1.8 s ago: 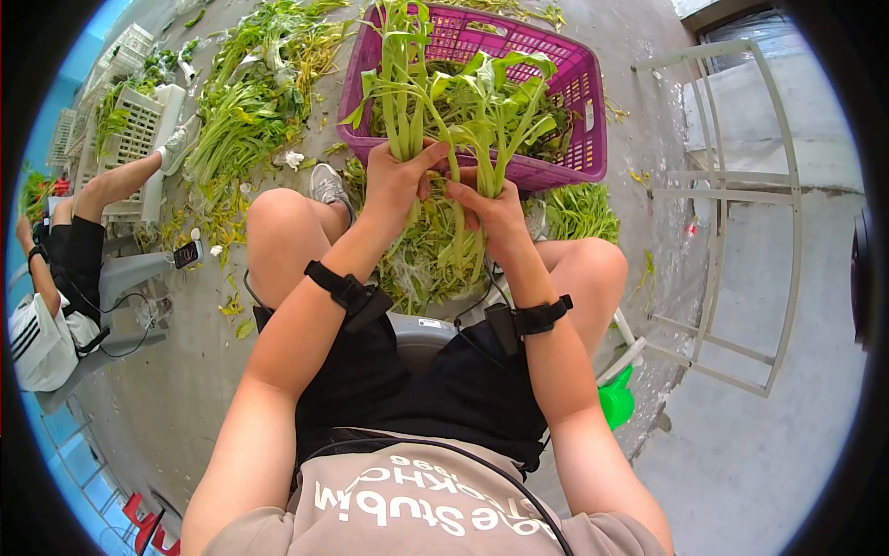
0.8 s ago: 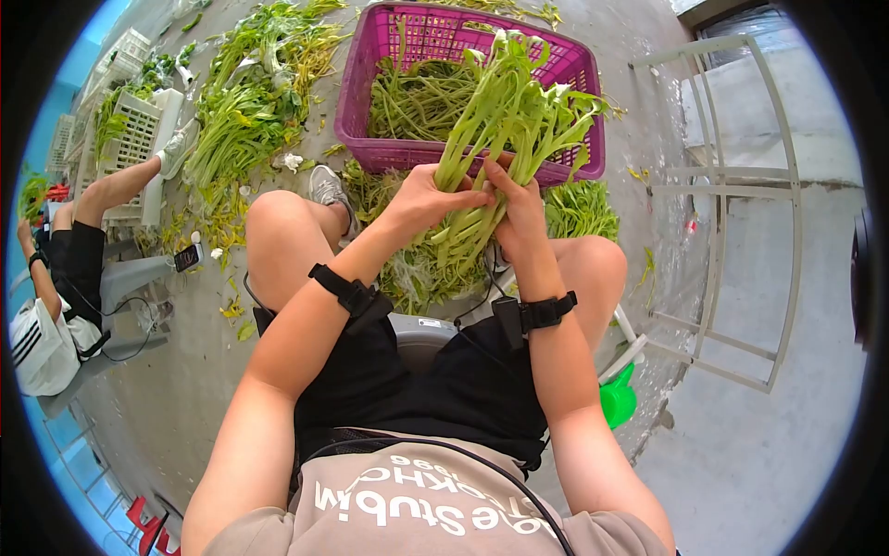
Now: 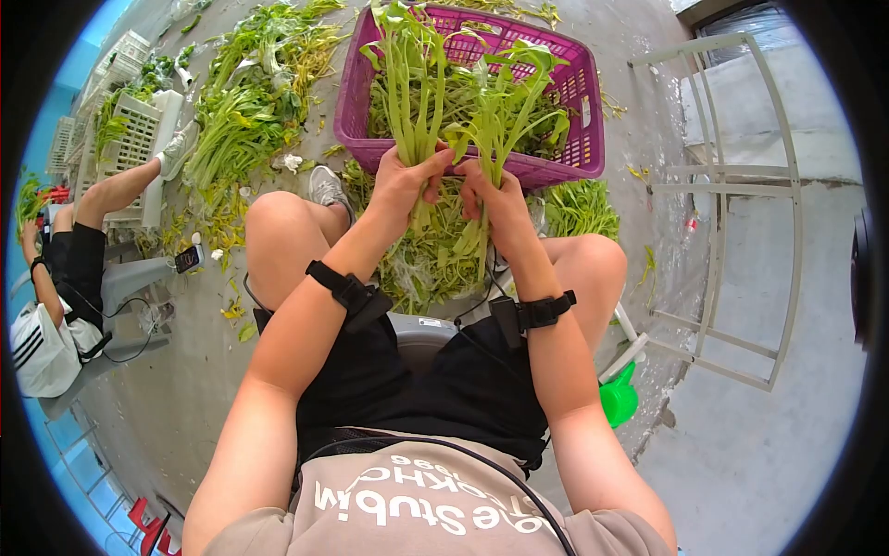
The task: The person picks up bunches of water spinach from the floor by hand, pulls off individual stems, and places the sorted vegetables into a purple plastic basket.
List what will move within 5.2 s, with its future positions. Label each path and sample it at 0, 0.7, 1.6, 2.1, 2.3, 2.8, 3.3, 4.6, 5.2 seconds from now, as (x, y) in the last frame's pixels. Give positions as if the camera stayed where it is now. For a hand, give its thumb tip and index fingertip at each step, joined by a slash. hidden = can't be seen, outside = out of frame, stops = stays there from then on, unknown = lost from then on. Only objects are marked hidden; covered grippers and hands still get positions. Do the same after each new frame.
bunch of water spinach: (414, 111) (464, 136) (391, 117) (449, 131) (408, 114) (389, 104) (406, 101) (387, 117) (405, 112)
bunch of water spinach: (492, 146) (511, 150) (549, 186) (519, 159) (518, 161) (498, 155) (501, 156) (534, 163) (543, 151)
left hand: (450, 152)/(445, 150) (486, 195)/(473, 187) (425, 142)/(423, 137) (477, 184)/(467, 185) (447, 150)/(443, 155) (426, 137)/(424, 138) (433, 143)/(428, 151) (416, 154)/(415, 166) (441, 152)/(435, 159)
right hand: (471, 164)/(459, 171) (495, 152)/(482, 157) (560, 152)/(551, 166) (481, 162)/(481, 158) (481, 165)/(478, 159) (460, 178)/(457, 171) (458, 178)/(461, 170) (513, 162)/(504, 153) (523, 156)/(507, 147)

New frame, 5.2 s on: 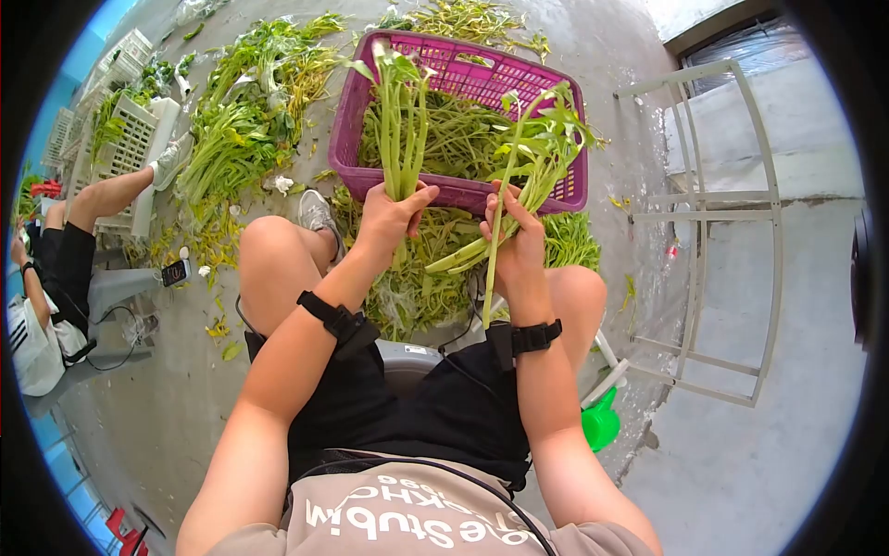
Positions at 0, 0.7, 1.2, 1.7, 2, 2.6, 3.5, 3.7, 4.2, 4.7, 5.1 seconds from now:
bunch of water spinach: (401, 146) (381, 142) (477, 167) (408, 147) (426, 151) (450, 159) (404, 145) (412, 154) (394, 141) (421, 149) (410, 141)
bunch of water spinach: (531, 188) (526, 191) (526, 191) (495, 177) (492, 182) (488, 181) (486, 182) (473, 186) (493, 188) (479, 186) (475, 187)
left hand: (434, 186)/(427, 192) (416, 172)/(412, 175) (471, 240)/(460, 228) (439, 184)/(437, 185) (456, 202)/(445, 201) (460, 220)/(458, 215) (433, 185)/(429, 182) (443, 190)/(436, 186) (427, 179)/(420, 178) (449, 193)/(441, 193) (435, 187)/(429, 189)
right hand: (511, 193)/(496, 183) (486, 200)/(483, 192) (486, 197)/(485, 191) (473, 197)/(460, 197) (476, 193)/(463, 195) (472, 192)/(459, 189) (445, 209)/(453, 205) (431, 215)/(438, 209) (456, 204)/(461, 203) (439, 212)/(449, 207) (438, 211)/(444, 210)

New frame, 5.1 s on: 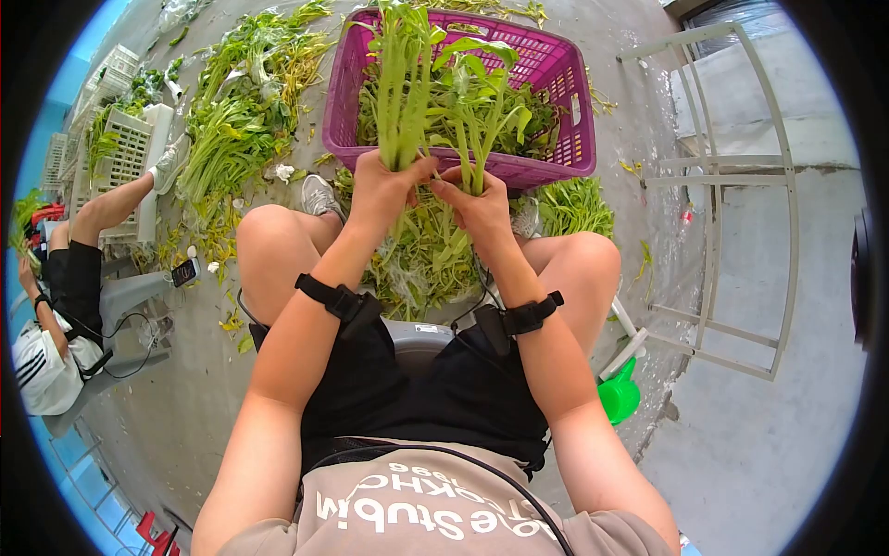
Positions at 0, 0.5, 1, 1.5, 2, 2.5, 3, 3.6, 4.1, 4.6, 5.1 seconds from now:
bunch of water spinach: (400, 114) (366, 113) (396, 104) (400, 103) (351, 92) (412, 122) (402, 120) (402, 134) (405, 133) (419, 131) (414, 122)
bunch of water spinach: (474, 156) (487, 155) (475, 157) (474, 157) (480, 158) (509, 156) (491, 158) (460, 165) (486, 162) (557, 185) (500, 167)
left hand: (430, 159)/(424, 162) (401, 138)/(401, 133) (424, 151)/(423, 141) (424, 153)/(419, 153) (383, 131)/(380, 137) (442, 172)/(433, 172) (433, 163)/(429, 157) (437, 160)/(433, 157) (439, 165)/(435, 160) (444, 176)/(444, 157) (451, 175)/(447, 167)
right hand: (436, 184)/(443, 182) (450, 178)/(455, 175) (438, 189)/(446, 184) (439, 190)/(446, 187) (443, 191)/(448, 189) (482, 166)/(476, 164) (470, 165)/(454, 162) (438, 188)/(421, 189) (461, 168)/(451, 190) (573, 152)/(551, 153) (474, 166)/(461, 171)

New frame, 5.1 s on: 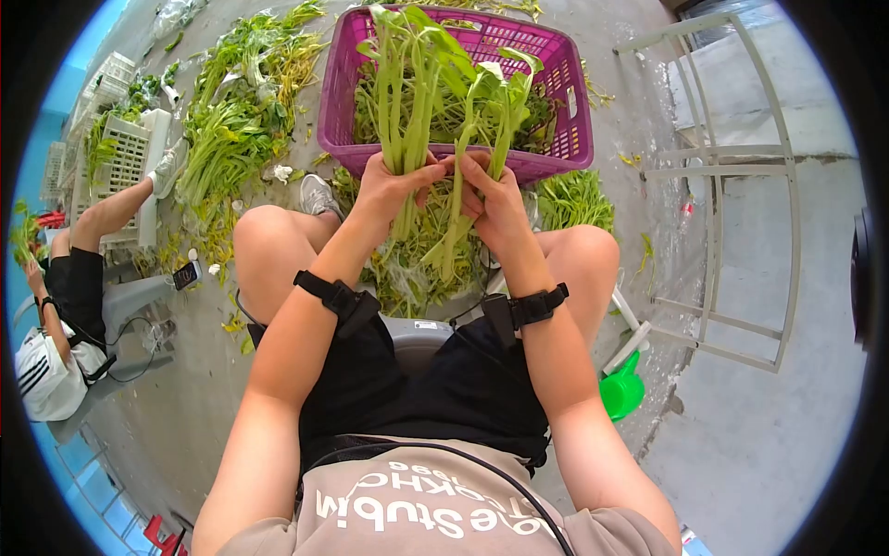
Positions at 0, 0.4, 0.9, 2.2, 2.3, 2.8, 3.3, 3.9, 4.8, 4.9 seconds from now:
bunch of water spinach: (406, 118) (403, 115) (411, 116) (380, 114) (378, 115) (383, 115) (383, 111) (435, 130) (399, 132) (398, 132)
left hand: (444, 170)/(441, 162) (428, 157)/(429, 156) (431, 167)/(434, 162) (416, 144)/(417, 144) (413, 144)/(414, 144) (415, 150)/(414, 153) (411, 149)/(409, 156) (463, 188)/(456, 177) (435, 164)/(428, 156) (435, 164)/(429, 157)
right hand: (467, 160)/(454, 166) (451, 167)/(447, 173) (447, 172)/(446, 175) (438, 178)/(451, 174) (436, 178)/(451, 173) (435, 180)/(447, 175) (444, 176)/(448, 178) (466, 155)/(458, 162) stops

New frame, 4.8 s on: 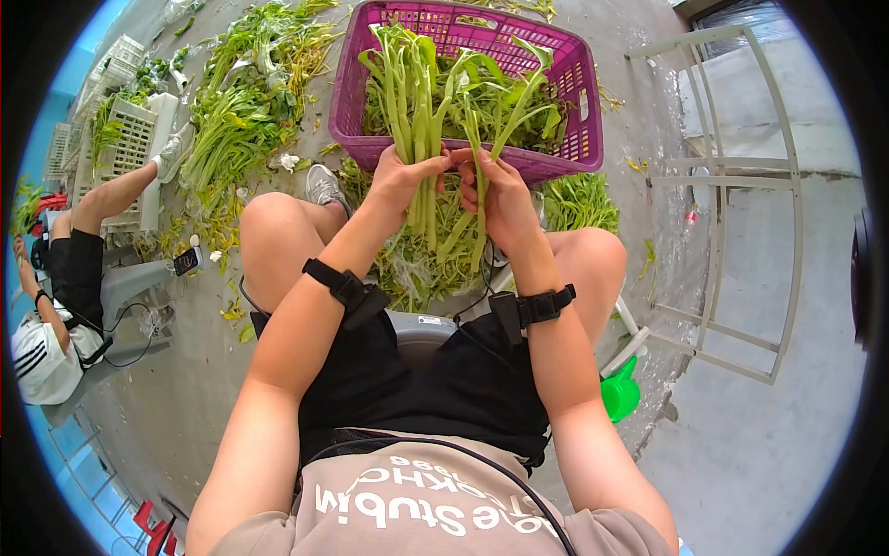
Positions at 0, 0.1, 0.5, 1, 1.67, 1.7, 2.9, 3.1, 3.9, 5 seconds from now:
bunch of water spinach: (415, 125) (414, 125) (413, 124) (409, 121) (400, 120) (400, 120) (405, 121) (405, 119) (414, 119) (399, 117)
left hand: (450, 159)/(442, 151) (450, 159)/(444, 152) (450, 155)/(446, 150) (449, 154)/(444, 150) (442, 157)/(427, 136) (442, 157)/(427, 137) (438, 152)/(434, 145) (444, 153)/(440, 144) (453, 161)/(446, 150) (434, 145)/(425, 144)
right hand: (485, 151)/(459, 156) (481, 151)/(457, 156) (486, 146)/(461, 168) (468, 154)/(447, 173) (480, 150)/(461, 157) (480, 150)/(461, 157) (479, 150)/(460, 158) (474, 152)/(456, 162) (467, 157)/(459, 166) (493, 149)/(476, 156)

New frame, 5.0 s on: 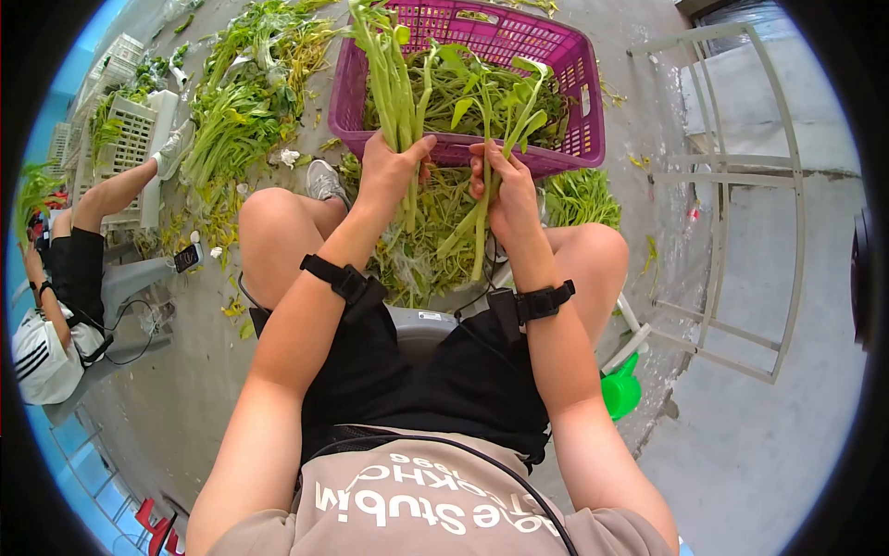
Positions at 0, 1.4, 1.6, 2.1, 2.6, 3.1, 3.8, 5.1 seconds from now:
bunch of water spinach: (399, 111) (447, 135) (413, 116) (403, 111) (401, 112) (396, 113) (384, 114) (398, 118)
bunch of water spinach: (500, 158) (516, 160) (498, 154) (464, 155) (481, 154) (491, 154) (479, 153) (485, 156)
left hand: (433, 139)/(424, 138) (472, 185)/(466, 178) (450, 149)/(439, 144) (445, 142)/(438, 138) (442, 140)/(430, 139) (437, 137)/(426, 138) (424, 131)/(416, 133) (436, 135)/(428, 137)
right hand: (493, 144)/(476, 150) (520, 134)/(492, 137) (506, 138)/(474, 136) (466, 153)/(454, 156) (474, 148)/(468, 157) (475, 155)/(487, 164) (467, 157)/(470, 163) (477, 147)/(480, 159)

